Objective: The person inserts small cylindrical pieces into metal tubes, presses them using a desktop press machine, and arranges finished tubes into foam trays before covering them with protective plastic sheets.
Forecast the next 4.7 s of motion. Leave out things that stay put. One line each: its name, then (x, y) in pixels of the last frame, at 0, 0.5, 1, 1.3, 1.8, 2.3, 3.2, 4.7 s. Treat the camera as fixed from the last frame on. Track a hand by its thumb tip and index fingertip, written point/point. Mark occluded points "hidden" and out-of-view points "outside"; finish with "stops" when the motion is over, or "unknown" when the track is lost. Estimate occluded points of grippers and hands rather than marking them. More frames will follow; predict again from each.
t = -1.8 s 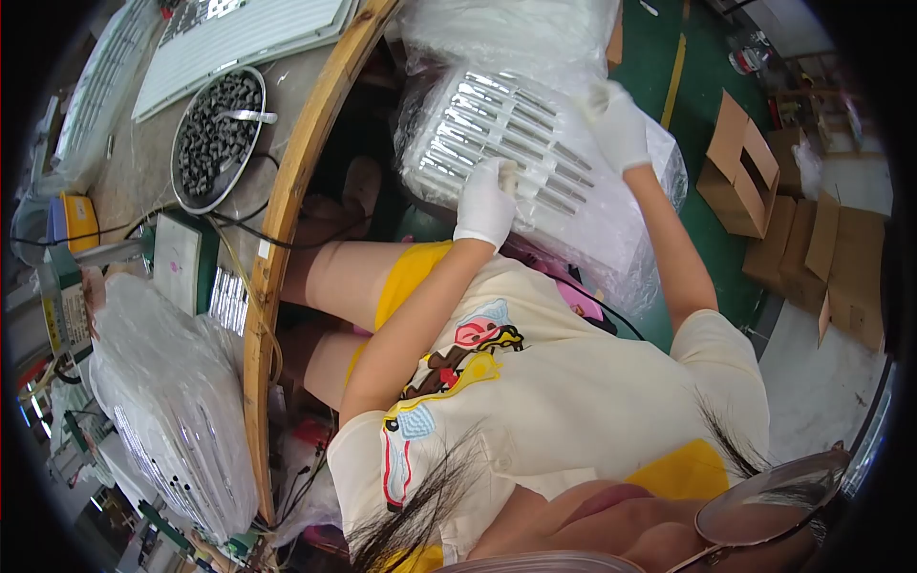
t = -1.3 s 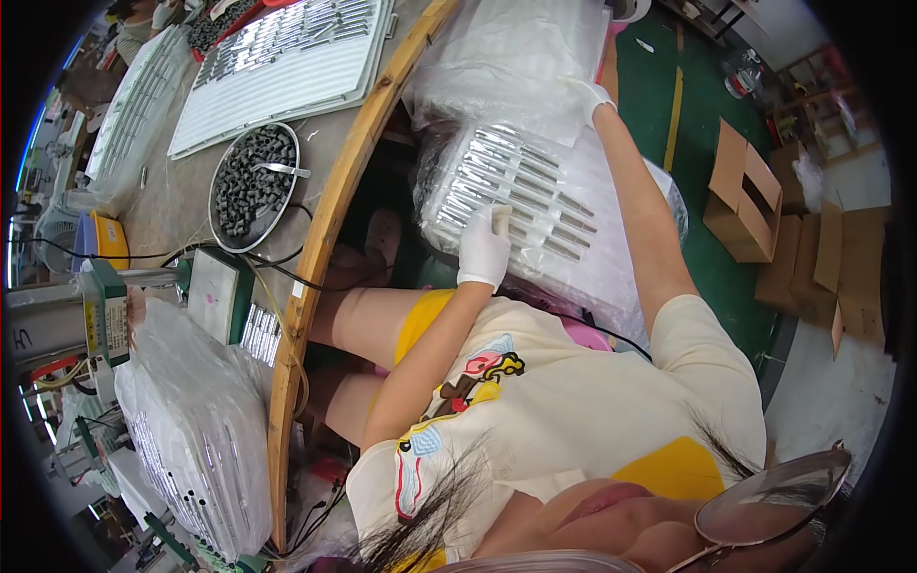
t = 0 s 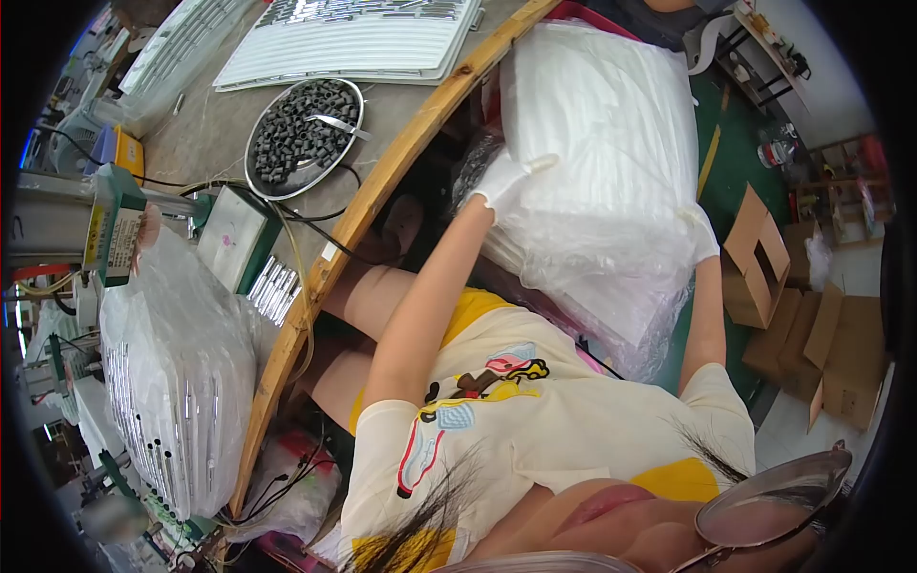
bagged stack of white foam trays: (602, 148) (601, 159) (642, 162) (680, 147) (708, 143) (777, 335) (509, 143) (657, 177)
left hand: (558, 157)/(542, 149) (554, 170)/(538, 163) (596, 266)/(567, 222) (589, 227)/(555, 170) (597, 242)/(580, 200) (647, 326)/(661, 295) (438, 315)/(433, 296) (620, 221)/(619, 213)
right hand: (677, 210)/(672, 202) (665, 206)/(660, 205) (690, 263)/(687, 243) (689, 240)/(695, 222) (685, 256)/(691, 242) (704, 263)/(705, 243) (652, 141)/(658, 152) (734, 277)/(725, 264)

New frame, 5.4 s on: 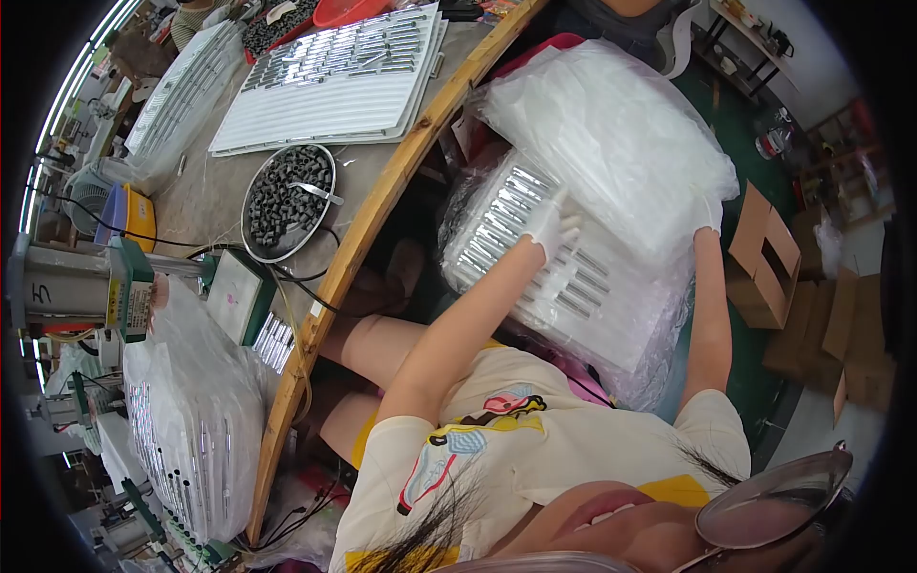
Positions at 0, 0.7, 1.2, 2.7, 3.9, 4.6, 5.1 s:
bagged stack of white foam trays: (613, 143) (589, 132) (594, 118) (568, 125) stops
bunch of shiny metal tubes: (275, 344) (275, 344) (275, 344) (275, 344) (262, 347) (271, 350) (264, 360)
left hand: (565, 185)/(566, 199) (515, 140)/(516, 153) (518, 137)/(516, 134) (430, 317)/(437, 303) (248, 366)/(244, 354) (254, 368)/(246, 356) (248, 365)/(244, 349)
right hand: (693, 185)/(694, 189) (676, 162)/(672, 167) (668, 135)/(666, 143) (308, 192)/(311, 178) (264, 354)/(267, 324) (264, 343)/(265, 332) (293, 379)/(282, 345)

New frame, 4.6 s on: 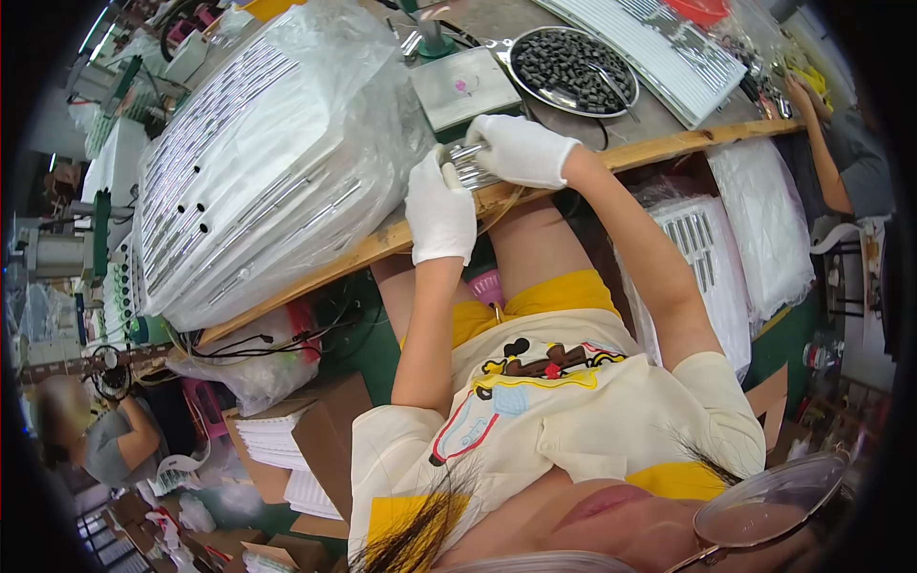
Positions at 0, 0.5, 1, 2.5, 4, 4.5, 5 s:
bunch of shiny metal tubes: (470, 165) (459, 167) (450, 170) (719, 225) hidden hidden hidden
clear plastic tray cover: (695, 272) (695, 272) (695, 272) (695, 272) (692, 288) stops
left hand: (442, 164)/(434, 147) (449, 157)/(450, 139) (426, 155)/(431, 139) (652, 257)/(678, 254) (636, 223)/(641, 220) (631, 227)/(632, 216) (630, 230)/(630, 221)
right hand: (476, 153)/(478, 144) (480, 209)/(482, 170) (476, 196)/(476, 164) (727, 226)/(730, 219) (732, 270)/(742, 264) (727, 273)/(730, 267) (716, 257)/(737, 273)

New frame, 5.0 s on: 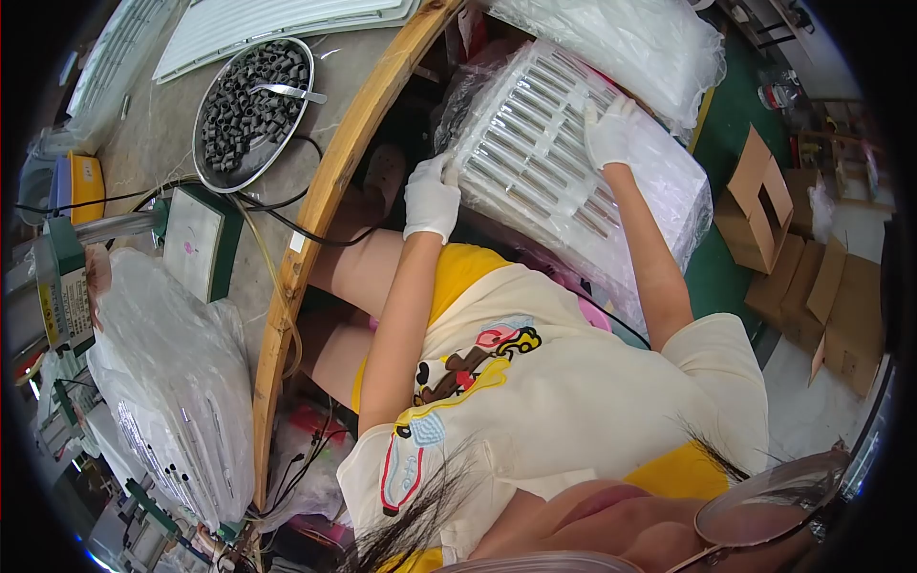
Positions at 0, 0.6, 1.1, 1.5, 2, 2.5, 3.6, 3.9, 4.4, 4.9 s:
left hand: (454, 168)/(448, 155) (454, 167)/(450, 158) (450, 171)/(447, 159) (449, 172)/(447, 160) (448, 171)/(449, 161) (588, 274)/(598, 271) (610, 229)/(624, 179) (581, 180)/(567, 122) (579, 181)/(565, 126) (603, 167)/(600, 118)
right hand: (584, 101)/(624, 96) (587, 90)/(620, 85) (618, 98)/(633, 94) (607, 133)/(608, 125) (633, 194)/(646, 201) (623, 182)/(623, 200) (646, 240)/(658, 228) (612, 166)/(614, 154) (589, 153)/(589, 141) (642, 190)/(660, 162)

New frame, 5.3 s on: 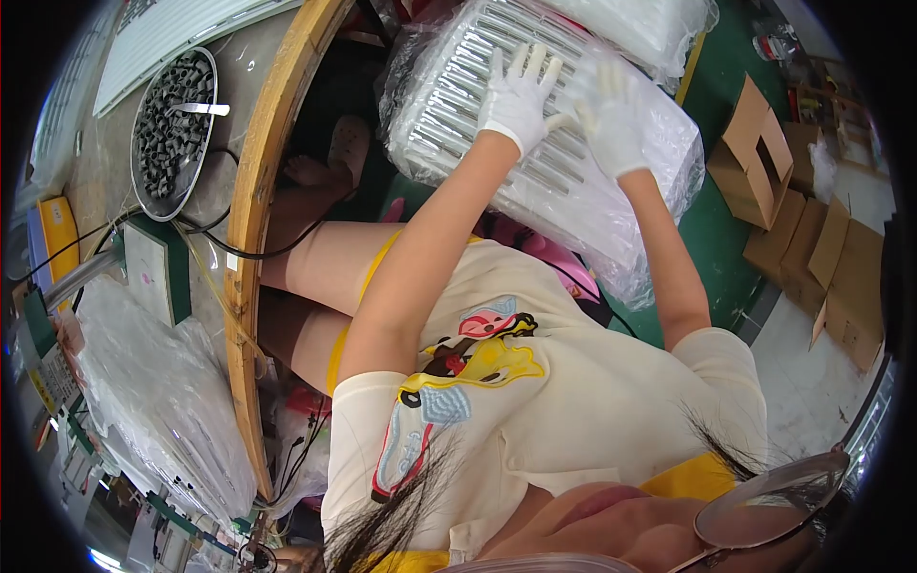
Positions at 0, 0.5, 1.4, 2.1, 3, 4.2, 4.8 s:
metal tweezers: (202, 109) (202, 109) (202, 109) (202, 109) (202, 109) (196, 93) (159, 102)
clear plastic tray cover: (552, 126) (527, 137) (532, 160) (533, 166) (129, 511) stops
left hand: (570, 110)/(556, 54) (569, 219)/(595, 177) (561, 165)/(563, 112) (521, 184)/(516, 110) (216, 545)/(216, 556) (185, 547)/(176, 550) (199, 502)/(186, 500)
right hand: (572, 101)/(603, 62) (594, 141)/(620, 103) (589, 219)/(624, 173) (536, 223)/(558, 167) (467, 245)/(470, 184) (196, 95)/(208, 82) (153, 109)/(155, 96)

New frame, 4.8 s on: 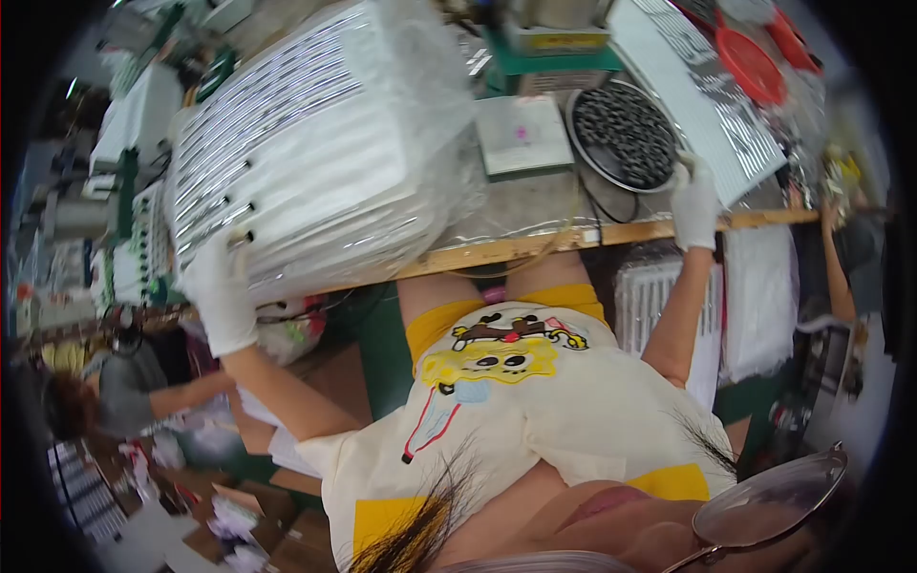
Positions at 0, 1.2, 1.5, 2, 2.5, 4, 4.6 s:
metal tweezers: (678, 158) (655, 124) (623, 152) (558, 210) (549, 216) hidden hidden
metal tube with black insert: (229, 244) (491, 219) (525, 203) (535, 206) (540, 215) (541, 223) (561, 197)
shiny metal tube: hidden hidden hidden hidden hidden (737, 142) (626, 186)
left hand: (236, 250)/(230, 230) (491, 235)/(489, 199) (515, 218)/(519, 184) (519, 222)/(532, 189) (522, 224)/(538, 197) (544, 237)/(548, 204) (554, 212)/(557, 181)
right hand: (682, 163)/(680, 152) (660, 130)/(658, 125) (644, 157)/(639, 142) (598, 221)/(575, 193) (581, 233)/(567, 215) (734, 144)/(741, 146) (658, 181)/(656, 160)

